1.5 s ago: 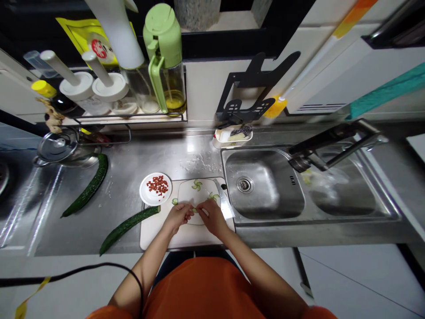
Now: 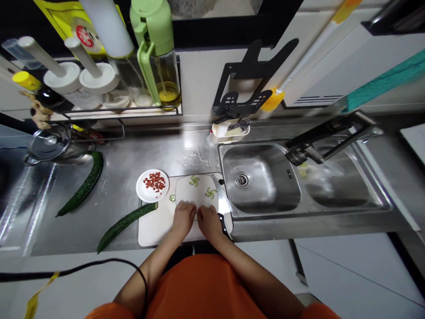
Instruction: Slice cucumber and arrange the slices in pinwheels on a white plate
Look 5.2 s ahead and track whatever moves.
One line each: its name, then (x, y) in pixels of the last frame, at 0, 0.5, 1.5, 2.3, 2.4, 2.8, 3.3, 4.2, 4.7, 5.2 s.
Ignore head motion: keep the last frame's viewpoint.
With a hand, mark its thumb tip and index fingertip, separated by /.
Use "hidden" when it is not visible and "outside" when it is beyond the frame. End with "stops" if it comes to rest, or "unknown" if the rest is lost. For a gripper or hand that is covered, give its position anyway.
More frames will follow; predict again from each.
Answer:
thin cucumber slice: hidden hidden hidden hidden hidden (172, 197) (172, 198) (190, 210) (191, 211) (194, 211)
left hand: (194, 210)/(196, 210) (194, 211)/(196, 210) (194, 211)/(197, 211) (172, 201)/(171, 195) (173, 201)/(171, 195) (172, 201)/(171, 195) (171, 200)/(171, 197) (189, 207)/(190, 207) (189, 203)/(190, 210) (193, 209)/(192, 205)
right hand: (200, 212)/(199, 214) (200, 216)/(197, 216) (200, 218)/(195, 218) (200, 218)/(197, 218) (200, 218)/(197, 218) (201, 218)/(195, 213) (200, 219)/(195, 212) (194, 208)/(193, 208) (194, 209)/(194, 209) (196, 211)/(195, 212)

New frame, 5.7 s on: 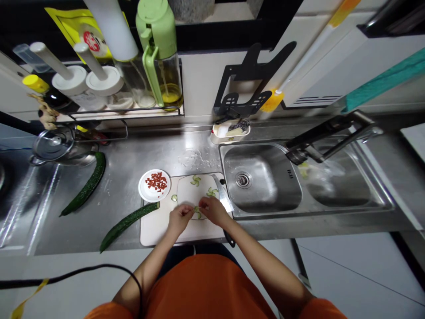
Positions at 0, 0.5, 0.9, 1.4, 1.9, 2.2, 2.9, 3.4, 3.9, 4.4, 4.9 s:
thin cucumber slice: hidden hidden hidden hidden hidden (175, 197) (174, 197) (187, 203) (187, 203) (190, 200) (186, 195)
left hand: (194, 211)/(193, 210) (195, 213)/(197, 213) (194, 214)/(197, 215) (194, 214)/(196, 215) (173, 202)/(173, 197) (173, 200)/(173, 198) (172, 202)/(172, 202) (186, 205)/(186, 204) (187, 199)/(187, 203) (189, 199)/(188, 194) (182, 199)/(184, 198)
right hand: (202, 208)/(199, 209) (202, 207)/(200, 210) (201, 207)/(200, 210) (200, 207)/(200, 210) (201, 208)/(201, 211) (203, 210)/(202, 212) (201, 210)/(199, 213) (191, 203)/(188, 202) (191, 202)/(190, 205) (193, 202)/(191, 204) (191, 194)/(190, 197)

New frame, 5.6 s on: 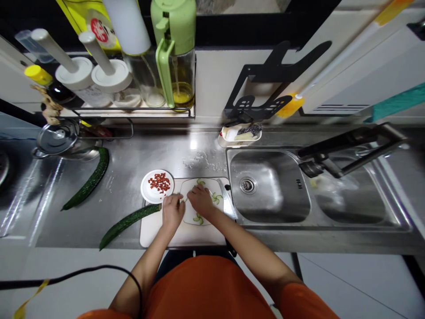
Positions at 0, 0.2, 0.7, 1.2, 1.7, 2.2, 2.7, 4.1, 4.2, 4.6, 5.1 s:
thin cucumber slice: hidden hidden hidden hidden (177, 200) (177, 200) (177, 201) (187, 208) (187, 208) (188, 205) (186, 200)
left hand: (181, 202)/(183, 198) (181, 202)/(184, 200) (184, 208)/(187, 202) (185, 210)/(186, 202) (174, 205)/(175, 198) (176, 202)/(175, 198) (174, 205)/(175, 206) (188, 208)/(187, 205) (188, 207)/(186, 205) (187, 202)/(186, 201) (183, 198)/(186, 198)
right hand: (190, 196)/(190, 198) (194, 198)/(192, 198) (192, 208)/(187, 199) (193, 208)/(186, 199) (198, 210)/(192, 201) (198, 213)/(193, 207) (196, 212)/(192, 208) (192, 212)/(189, 210) (191, 211)/(189, 210) (190, 208)/(189, 209) (190, 201)/(187, 204)

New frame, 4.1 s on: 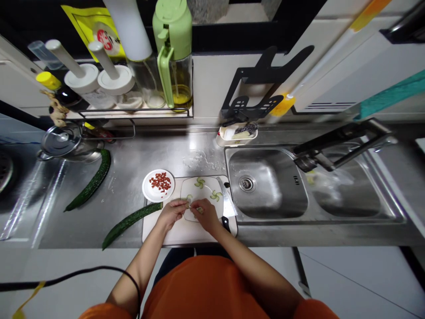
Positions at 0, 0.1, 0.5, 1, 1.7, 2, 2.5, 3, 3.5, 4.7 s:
left hand: (189, 205)/(188, 203) (189, 204)/(187, 203) (188, 199)/(187, 199) (184, 196)/(187, 196) (185, 196)/(188, 196) (185, 196)/(188, 195) (185, 195)/(187, 195) (185, 195)/(187, 192) (184, 194)/(186, 195) (163, 193)/(163, 192)
right hand: (193, 208)/(191, 207) (192, 208)/(191, 207) (191, 205)/(190, 206) (191, 199)/(189, 202) (192, 198)/(190, 202) (193, 197)/(191, 201) (192, 201)/(189, 198) (191, 207)/(186, 198) (193, 204)/(188, 199) (195, 209)/(190, 205)

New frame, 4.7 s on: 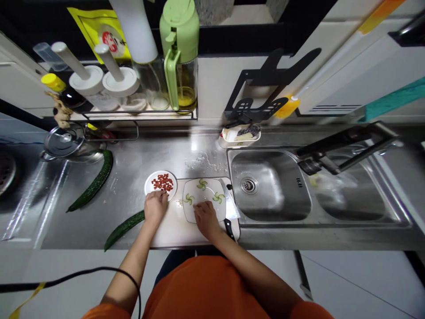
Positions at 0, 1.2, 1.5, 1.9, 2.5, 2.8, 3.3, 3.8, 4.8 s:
red goji berry: hidden (166, 191) (187, 197) stops
red goji berry: hidden hidden hidden hidden hidden hidden hidden (165, 190) (202, 185)
left hand: (165, 195)/(166, 193) (170, 194)/(170, 193) (186, 201)/(188, 199) (187, 201)/(189, 197) (188, 201)/(189, 197) (188, 201)/(189, 196) (161, 196)/(161, 195) (168, 192)/(169, 194) (199, 187)/(201, 187)
right hand: (197, 211)/(192, 207) (197, 209)/(193, 207) (199, 204)/(195, 202) (195, 201)/(191, 200) (193, 200)/(190, 200) (195, 200)/(191, 199) (198, 203)/(194, 202) (198, 205)/(194, 204) (209, 195)/(205, 193)

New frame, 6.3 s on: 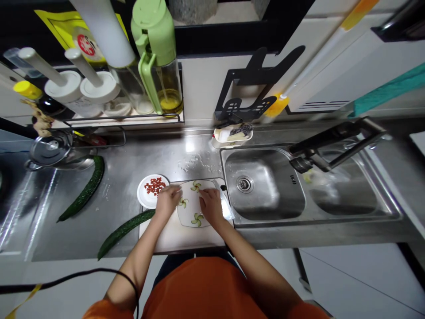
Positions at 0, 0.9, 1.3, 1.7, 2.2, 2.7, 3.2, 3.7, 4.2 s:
red goji berry: hidden hidden (159, 192) (160, 193) (209, 204) (214, 200) stops
left hand: (179, 191)/(181, 189) (164, 194)/(166, 193) (163, 194)/(164, 197) (163, 195)/(163, 194) (208, 206)/(210, 206) (213, 202)/(214, 202) (211, 201)/(213, 201) stops
right hand: (202, 197)/(198, 191) (197, 207)/(192, 203) (196, 208)/(192, 204) (196, 209)/(192, 205) (219, 213)/(213, 208) (220, 207)/(215, 203) (219, 206)/(213, 200) stops

